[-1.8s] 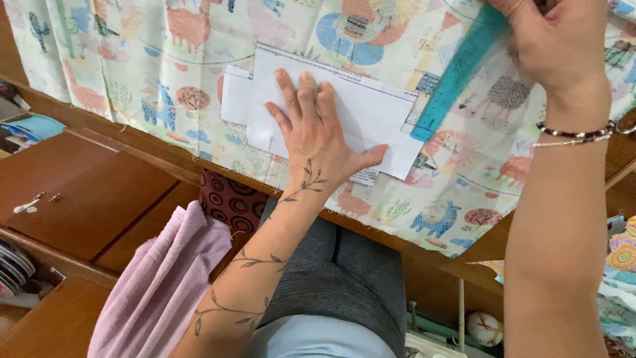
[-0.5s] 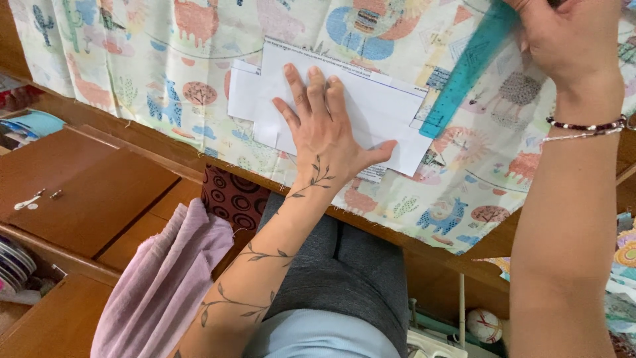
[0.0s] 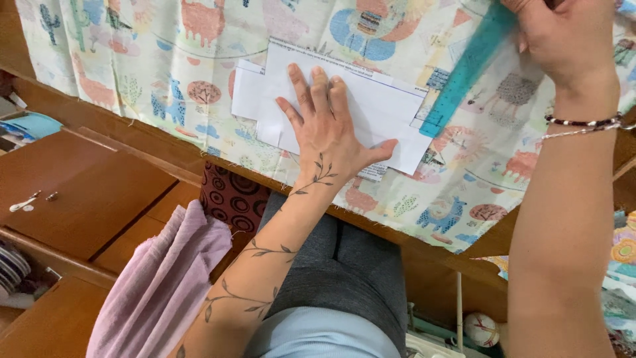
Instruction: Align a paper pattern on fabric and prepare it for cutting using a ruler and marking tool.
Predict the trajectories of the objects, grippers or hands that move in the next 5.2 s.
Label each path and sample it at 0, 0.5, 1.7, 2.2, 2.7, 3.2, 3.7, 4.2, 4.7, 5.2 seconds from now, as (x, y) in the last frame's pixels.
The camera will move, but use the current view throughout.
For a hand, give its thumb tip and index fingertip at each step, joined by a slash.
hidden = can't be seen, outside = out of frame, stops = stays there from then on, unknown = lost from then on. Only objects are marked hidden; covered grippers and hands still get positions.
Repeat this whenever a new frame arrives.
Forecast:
turquoise plastic ruler: (477, 50) outside outside stops
white paper pattern: (336, 109) (325, 122) (332, 129) (332, 129) (332, 127) (332, 124) (334, 122) (332, 129) stops
left hand: (401, 141)/(334, 75) (396, 152)/(329, 87) (389, 167)/(331, 98) (392, 160)/(365, 99) (389, 153)/(362, 97) stops
right hand: outside/(527, 11) outside (404, 157)/(433, 143) (399, 160)/(424, 143) (401, 151)/(421, 143) (404, 142)/(417, 140) (402, 139)/(417, 137) (402, 143)/(428, 129) (377, 168)/(396, 113) (365, 201)/(391, 119)

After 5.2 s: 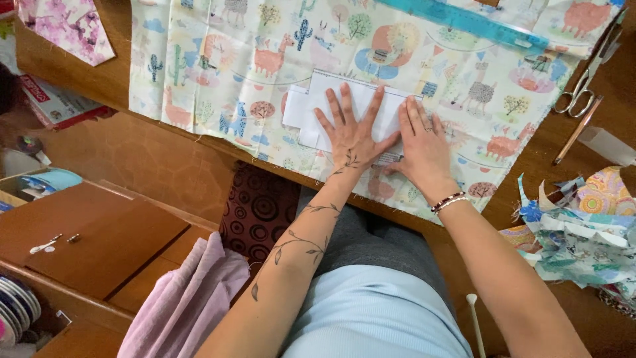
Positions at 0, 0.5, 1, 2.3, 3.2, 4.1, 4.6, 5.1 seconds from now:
left hand: (403, 134)/(382, 89) (396, 159)/(377, 93) (397, 161)/(377, 94) (387, 158)/(378, 94) (359, 132)/(321, 94) (309, 144)/(308, 125) (317, 142)/(307, 128) (319, 149)/(306, 130)
right hand: (386, 175)/(401, 106) (389, 173)/(401, 104) (384, 176)/(402, 108) (378, 147)/(388, 110) (371, 156)/(387, 108) stops

